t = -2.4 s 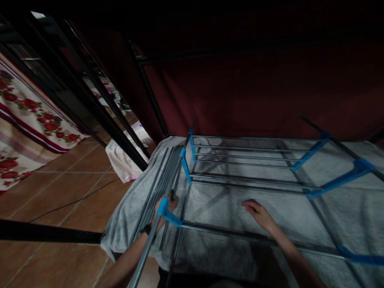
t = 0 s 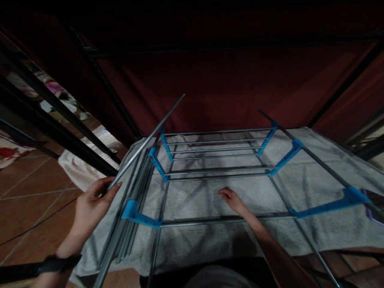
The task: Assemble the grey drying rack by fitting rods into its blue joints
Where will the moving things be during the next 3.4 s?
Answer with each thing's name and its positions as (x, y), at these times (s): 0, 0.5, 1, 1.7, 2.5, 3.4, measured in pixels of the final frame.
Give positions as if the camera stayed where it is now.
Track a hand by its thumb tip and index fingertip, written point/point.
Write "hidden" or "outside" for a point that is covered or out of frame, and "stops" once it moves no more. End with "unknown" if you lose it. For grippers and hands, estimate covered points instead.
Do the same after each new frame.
grey metal rod: (133, 158) (119, 160) (201, 157) (227, 159) (217, 194) (219, 196)
left hand: (120, 185)/(116, 180) (157, 159)/(158, 153) (201, 160)/(201, 157) (214, 160)/(213, 157) (203, 200)/(203, 197) (207, 202)/(207, 198)
right hand: (223, 196)/(217, 196) (221, 194)/(218, 194) (226, 191)/(224, 188) (227, 190)/(226, 187) (245, 193)/(241, 188) (240, 194)/(241, 194)

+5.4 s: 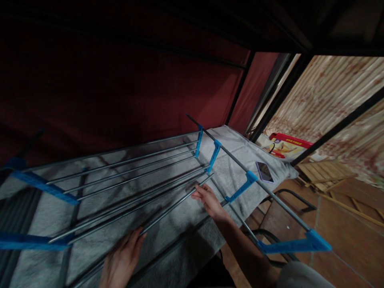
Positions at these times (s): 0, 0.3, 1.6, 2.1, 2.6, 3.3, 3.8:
grey metal rod: (159, 218) (158, 218) (159, 208) (159, 205) (158, 202) (153, 197) (149, 197)
left hand: (140, 237)/(144, 232) (136, 241)/(145, 227) (144, 223)/(144, 217) (146, 220)/(145, 213) (148, 212)/(147, 206) (146, 203)/(145, 197) (147, 201)/(147, 199)
right hand: (196, 186)/(199, 190) (197, 184)/(198, 186) (198, 173)/(198, 174) (199, 171)/(198, 170) (199, 166)/(198, 166) (202, 167)/(203, 167) (213, 167)/(217, 158)

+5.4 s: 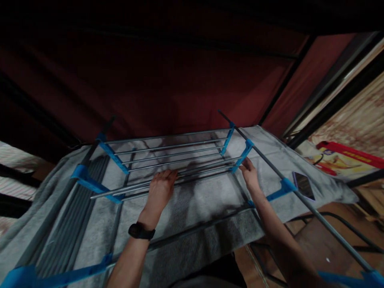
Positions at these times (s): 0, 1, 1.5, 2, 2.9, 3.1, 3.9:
grey metal rod: (175, 178) (178, 179) (179, 178) (180, 178) (185, 174) stops
left hand: (176, 178)/(178, 173) (171, 183)/(179, 177) (173, 184)/(179, 177) (126, 202)/(125, 198) (94, 200)/(102, 201) (93, 200)/(102, 201) unknown
right hand: (240, 166)/(242, 156) (210, 180)/(203, 176) (190, 179)/(181, 175) (192, 177)/(183, 175) (156, 193)/(146, 189) (137, 198)/(126, 198) (107, 200)/(93, 200)

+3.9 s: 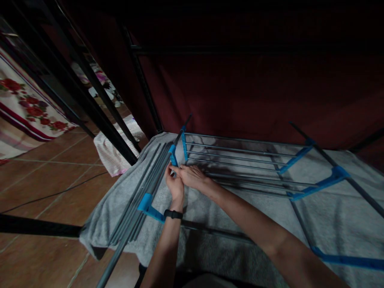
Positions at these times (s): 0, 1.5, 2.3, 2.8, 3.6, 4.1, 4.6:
right hand: (180, 173)/(171, 169) (172, 166)/(178, 163) (177, 166)/(176, 162) (180, 166)/(177, 167) (179, 168)/(178, 170) (179, 168)/(177, 165) (179, 168)/(177, 164)

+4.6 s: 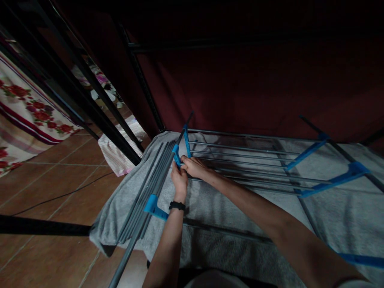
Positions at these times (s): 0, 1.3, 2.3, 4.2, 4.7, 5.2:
grey metal rod: (247, 174) (237, 172) (238, 171) hidden (242, 172) (241, 172)
grey drying rack frame with blue joints: (244, 186) (232, 185) (233, 184) (235, 183) stops
right hand: (183, 167)/(180, 163) (234, 173)/(228, 167) (235, 173)/(229, 168) (329, 188)/(336, 175) unknown

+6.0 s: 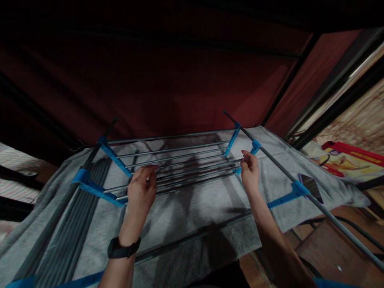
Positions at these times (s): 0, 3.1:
right hand: (242, 163)/(242, 153) (218, 137)/(214, 135)

